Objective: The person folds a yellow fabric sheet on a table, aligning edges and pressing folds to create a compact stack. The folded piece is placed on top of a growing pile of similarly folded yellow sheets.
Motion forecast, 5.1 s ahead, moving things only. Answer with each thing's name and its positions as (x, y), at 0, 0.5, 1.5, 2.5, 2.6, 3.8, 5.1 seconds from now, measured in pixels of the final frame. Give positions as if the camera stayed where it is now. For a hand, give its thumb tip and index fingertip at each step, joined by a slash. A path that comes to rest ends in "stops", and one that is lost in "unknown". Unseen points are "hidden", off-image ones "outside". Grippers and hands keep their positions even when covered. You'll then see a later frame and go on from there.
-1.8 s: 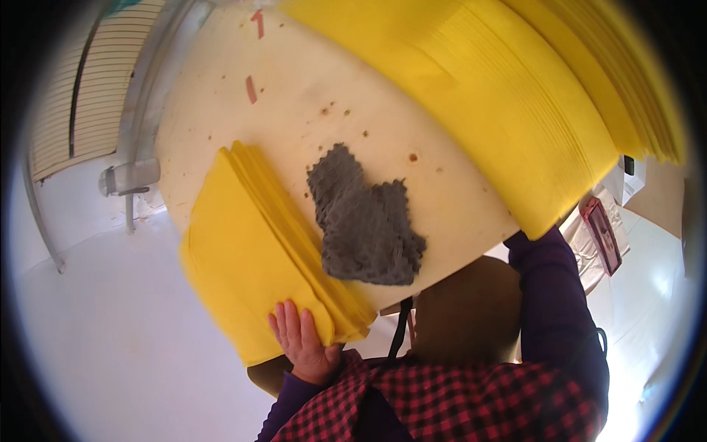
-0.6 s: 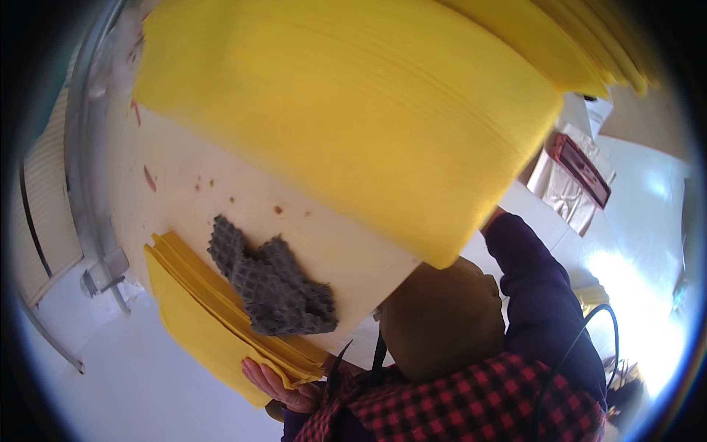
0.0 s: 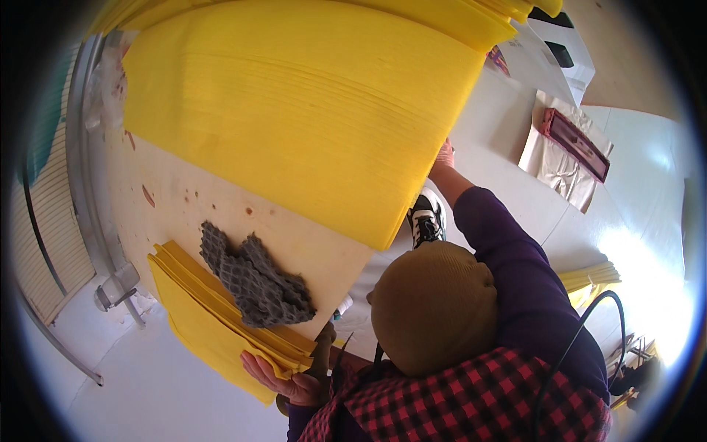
folded yellow fabric sheet: (298, 110) (298, 110) (298, 110) (298, 110) (298, 110) (298, 110) (271, 62)
left hand: (295, 374)/(254, 357) (296, 373)/(253, 355) (296, 374)/(253, 356) (303, 368)/(263, 350) (303, 367)/(263, 349) (305, 343)/(266, 329) (299, 346)/(260, 329)
right hand: (409, 158)/(416, 128) (428, 171)/(441, 136) unknown

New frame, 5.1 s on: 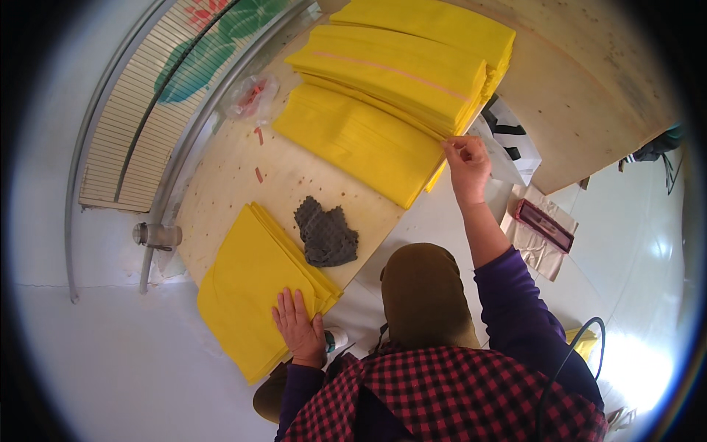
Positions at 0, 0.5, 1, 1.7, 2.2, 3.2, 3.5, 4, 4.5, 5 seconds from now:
folded yellow fabric sheet: (362, 138) (360, 139) (361, 143) (363, 147) (363, 153) (361, 145) (363, 147) (361, 148) stops
left hand: (318, 313)/(295, 290) (316, 322)/(288, 300) (357, 140)/(356, 119) (365, 139)/(364, 121) (365, 139)/(365, 121) (367, 133)/(368, 119) (365, 133)/(367, 121) (341, 115)/(328, 103) (334, 106)/(316, 94) (283, 119)/(268, 118)
right hand: (443, 145)/(449, 142) (434, 165)/(435, 161) (436, 171)/(435, 167) (440, 173)/(438, 167) (408, 223)/(396, 195) (384, 193)/(383, 149) (362, 158)/(371, 120) (364, 164)/(375, 123) unknown

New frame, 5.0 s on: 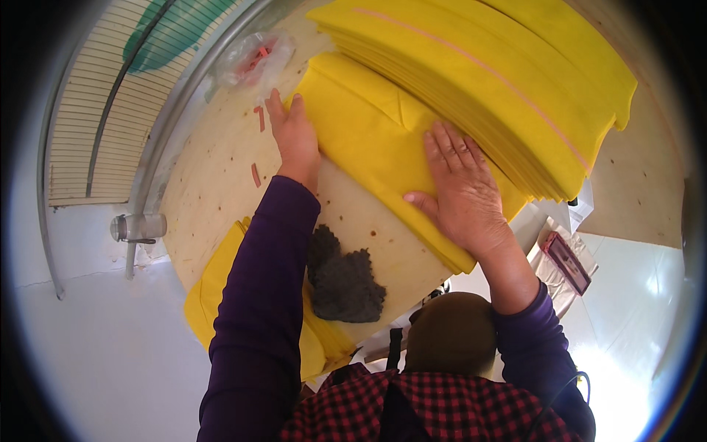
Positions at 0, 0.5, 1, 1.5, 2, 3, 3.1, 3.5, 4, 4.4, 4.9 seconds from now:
folded yellow fabric sheet: (392, 152) (395, 152) (395, 154) (400, 157) (397, 151) (398, 139) stops
stack of flat yellow fabric sheets: (219, 290) (219, 290) (219, 290) (219, 290) (219, 290) (219, 290) (219, 290) (219, 290) (219, 290) (219, 290) (255, 310)
gray waffle-textured rag: (345, 281) (345, 281) (345, 281) (345, 281) (345, 281) (332, 273) (334, 279) (318, 328) stops
left hand: (294, 97)/(275, 91) (389, 126)/(394, 95) (364, 88)/(351, 66) (365, 86)/(349, 61) (269, 93)/(265, 56) (236, 407)/(223, 394) unknown
right hand: (409, 192)/(433, 131) (409, 192)/(434, 131) (410, 198)/(432, 135) (441, 242)/(468, 175) (451, 228)/(471, 172) (365, 263)/(349, 247) (367, 271)/(352, 247) (383, 281)/(377, 264) (397, 284)/(400, 275) (321, 346)/(319, 338) (280, 281)/(279, 264)

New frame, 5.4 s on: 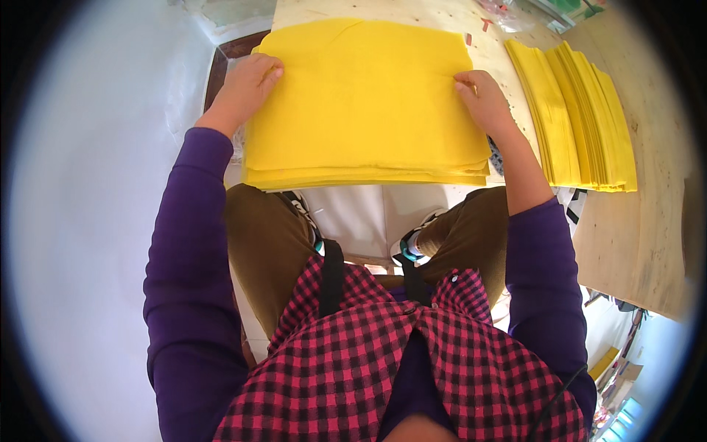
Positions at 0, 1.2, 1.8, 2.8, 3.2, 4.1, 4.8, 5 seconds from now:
left hand: (278, 71)/(275, 70) (336, 54)/(335, 34) (274, 77)/(276, 72) (281, 90)/(281, 84) (278, 81)/(278, 71) (278, 92)/(279, 80) (276, 87)/(279, 82) (272, 72)/(275, 67)
right hand: (459, 86)/(459, 79) (396, 74)/(404, 46) (455, 87)/(457, 73) (459, 92)/(459, 82) (465, 66)/(467, 56) (470, 52)/(472, 42) (459, 87)/(458, 75) (462, 72)/(463, 63)

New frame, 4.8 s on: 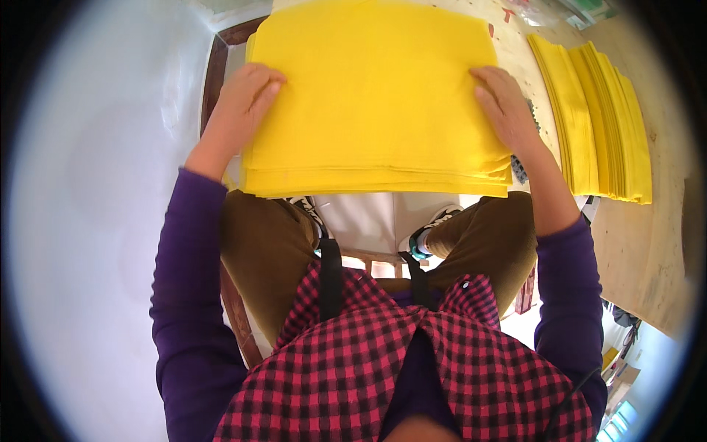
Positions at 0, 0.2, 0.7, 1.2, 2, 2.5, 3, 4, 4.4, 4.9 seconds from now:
left hand: (276, 80)/(279, 74) (271, 62)/(274, 57) (264, 69)/(270, 64) (243, 76)/(253, 65) (213, 86)/(242, 72) (221, 84)/(249, 70) (254, 104)/(261, 103) (289, 108)/(291, 98) (291, 112)/(293, 99) (267, 105)/(275, 93)
right hand: (482, 83)/(480, 70) (486, 67)/(486, 57) (488, 89)/(486, 73) (499, 103)/(496, 81) (517, 63)/(501, 64) (502, 64)/(493, 55) (492, 103)/(482, 95) (474, 83)/(470, 77) (478, 78)/(469, 73) (514, 78)/(506, 68)

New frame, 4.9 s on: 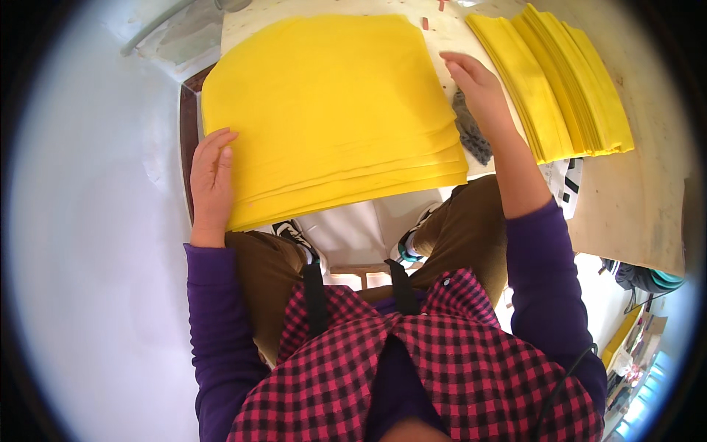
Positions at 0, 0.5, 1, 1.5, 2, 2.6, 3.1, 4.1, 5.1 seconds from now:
stack of flat yellow fabric sheets: (329, 110) (331, 112) (328, 115) (327, 115) (327, 116) (320, 113) (315, 117) stops
left hand: (227, 148)/(233, 136) (232, 148)/(238, 139) (235, 148)/(239, 140) (237, 147)/(241, 139) (237, 147)/(240, 139) (221, 145)/(227, 134) (226, 173)/(222, 155) (235, 189)/(228, 179) (231, 188)/(228, 180)
right hand: (450, 64)/(443, 57) (446, 112)/(448, 99) (444, 108)/(442, 97) (451, 114)/(446, 103) (443, 116)/(442, 106) (449, 123)/(450, 118) (448, 120)/(445, 113) (445, 120)/(444, 114) (455, 109)/(453, 86)

